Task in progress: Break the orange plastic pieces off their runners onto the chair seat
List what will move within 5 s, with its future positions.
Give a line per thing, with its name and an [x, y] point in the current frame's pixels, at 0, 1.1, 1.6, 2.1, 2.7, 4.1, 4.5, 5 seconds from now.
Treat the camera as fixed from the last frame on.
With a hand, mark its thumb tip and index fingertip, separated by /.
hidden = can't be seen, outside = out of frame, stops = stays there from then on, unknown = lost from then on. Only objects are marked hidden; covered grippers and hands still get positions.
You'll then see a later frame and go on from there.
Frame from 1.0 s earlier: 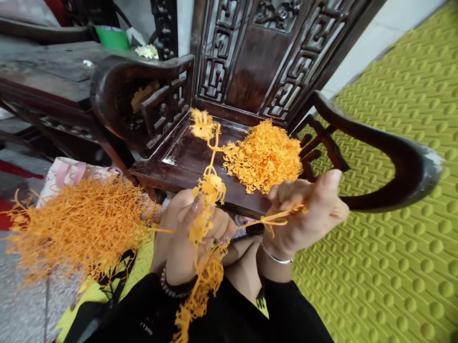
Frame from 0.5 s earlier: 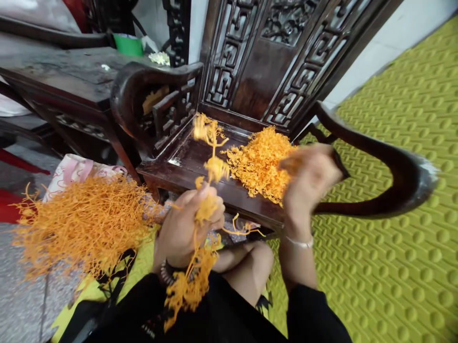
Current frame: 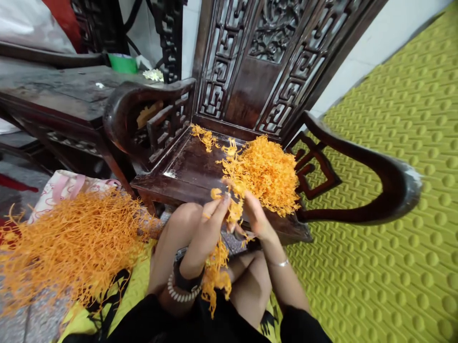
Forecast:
orange plastic runner with pieces: [225, 214] [268, 327] [253, 316] [210, 275] [208, 251] [263, 303] [245, 263] [225, 310]
left hand: [234, 198]/[238, 216] [310, 318]/[279, 330] [280, 301]/[253, 316] [223, 240]/[210, 260] [197, 180]/[238, 182] [268, 253]/[258, 272] [229, 212]/[226, 235] [236, 213]/[238, 222]

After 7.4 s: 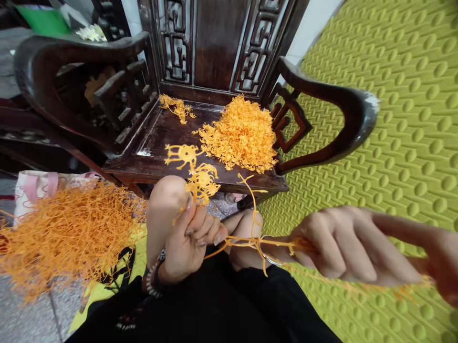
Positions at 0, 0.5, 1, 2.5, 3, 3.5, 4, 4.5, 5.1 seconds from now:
orange plastic runner with pieces: [229, 233] [218, 232] [138, 207] [182, 191] [193, 217] [164, 201] [167, 199] [190, 197] [211, 218]
left hand: [199, 198]/[188, 235] [186, 202]/[175, 240] [100, 171]/[120, 201] [169, 184]/[166, 212] [165, 198]/[154, 225] [156, 192]/[156, 214] [163, 183]/[164, 197] [187, 183]/[188, 192] [215, 216]/[212, 208]

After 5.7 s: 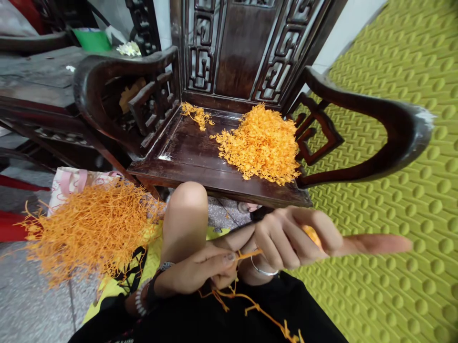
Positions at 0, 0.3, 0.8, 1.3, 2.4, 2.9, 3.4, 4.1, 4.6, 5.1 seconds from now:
orange plastic runner with pieces: [236, 281] [211, 258] [200, 211] [230, 227] hidden [214, 221] [30, 219] hidden hidden hidden
small orange plastic sprig: [197, 115] [197, 115] [197, 115] [197, 115] [197, 115] [197, 115] [197, 115] [197, 115] [197, 115] [193, 102]
left hand: [234, 255]/[219, 277] [200, 239]/[186, 257] [186, 192]/[184, 208] [217, 212]/[214, 225] unknown

